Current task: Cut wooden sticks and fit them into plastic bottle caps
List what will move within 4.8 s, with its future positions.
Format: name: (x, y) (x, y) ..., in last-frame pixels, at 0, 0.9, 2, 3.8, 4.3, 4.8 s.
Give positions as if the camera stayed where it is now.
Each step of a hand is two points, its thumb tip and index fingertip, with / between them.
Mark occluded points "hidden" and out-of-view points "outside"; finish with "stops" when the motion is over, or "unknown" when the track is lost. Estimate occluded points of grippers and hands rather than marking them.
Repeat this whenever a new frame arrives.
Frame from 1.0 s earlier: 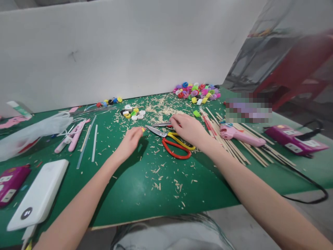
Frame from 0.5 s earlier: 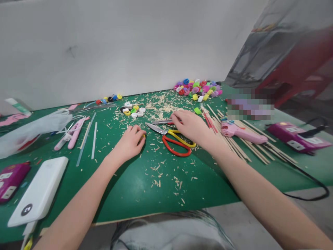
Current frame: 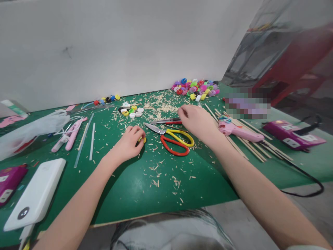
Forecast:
yellow bottle cap: (144, 140) (147, 142) (160, 151) stops
thin metal rod: hidden (174, 114) (158, 148) hidden hidden (159, 149)
left hand: (143, 139)/(144, 140) (150, 142)/(148, 141) (163, 155)/(160, 145) (190, 117)/(182, 140) (191, 123)/(181, 144) (177, 107)/(180, 125)
right hand: (180, 110)/(181, 120) (175, 110)/(175, 114) (155, 123)/(166, 137) unknown

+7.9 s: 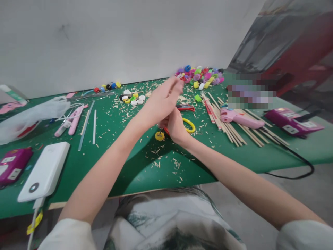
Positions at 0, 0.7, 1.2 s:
left hand: (183, 86)/(181, 96) (160, 103)/(167, 113) (168, 105)/(161, 123)

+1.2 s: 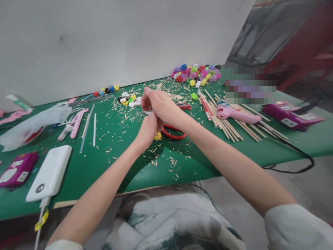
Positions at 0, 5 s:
left hand: (161, 106)/(156, 123) (155, 96)/(159, 117)
right hand: (142, 84)/(145, 107) (163, 89)/(149, 106)

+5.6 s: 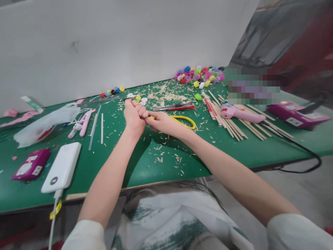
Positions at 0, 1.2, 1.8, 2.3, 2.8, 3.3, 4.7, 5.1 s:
yellow bottle cap: (152, 118) (169, 120) (151, 124) (148, 125) (141, 122) (141, 124) stops
thin metal rod: (146, 114) hidden (113, 117) stops
red utility knife: (176, 108) (176, 108) (176, 108) (176, 108) (176, 108) (169, 109) (158, 105) (156, 106)
short wooden stick: hidden hidden hidden (94, 123) (94, 123) (94, 123) (136, 117) (141, 122)
right hand: (144, 120)/(150, 123) (165, 116)/(167, 124) (153, 123)/(148, 125) (156, 116)/(155, 118) (180, 107)/(179, 105) (176, 112)/(177, 106) (161, 114)/(161, 113) (155, 112)/(158, 113)

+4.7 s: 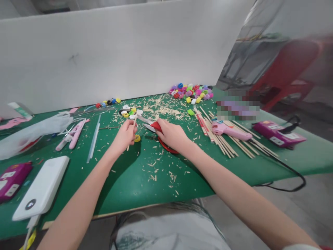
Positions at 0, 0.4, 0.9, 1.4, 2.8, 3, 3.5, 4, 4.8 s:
red utility knife: (153, 126) (152, 127) (155, 124) (156, 121) (153, 130) (153, 130) (151, 131) (150, 132) (153, 127)
short wooden stick: (132, 133) (137, 138) (130, 132) (130, 121) (140, 129) (142, 133) (143, 133) (143, 136) (138, 137)
left hand: (135, 126)/(137, 125) (148, 126)/(147, 129) (132, 117)/(135, 120) (132, 120)/(130, 120) (144, 130)/(145, 133) (145, 132)/(147, 137) (157, 137)/(148, 138) (155, 138)/(144, 141) (150, 128)/(143, 136)
right hand: (157, 130)/(157, 128) (151, 128)/(154, 128) (153, 124)/(156, 126) (154, 122)/(158, 125) (152, 129)/(156, 131) (152, 130)/(156, 132) (151, 132)/(155, 133) (151, 132)/(158, 133) (152, 128)/(157, 127)

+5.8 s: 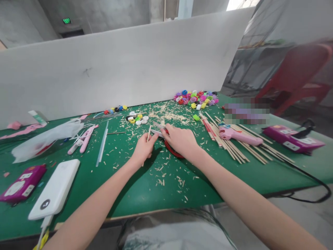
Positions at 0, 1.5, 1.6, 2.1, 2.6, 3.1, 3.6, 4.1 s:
left hand: (158, 133)/(151, 141) (161, 136)/(151, 143) (162, 136)/(151, 143) (164, 136)/(152, 142) (158, 129)/(152, 139) (160, 133)/(153, 143) (158, 136)/(151, 144) (157, 131)/(153, 141)

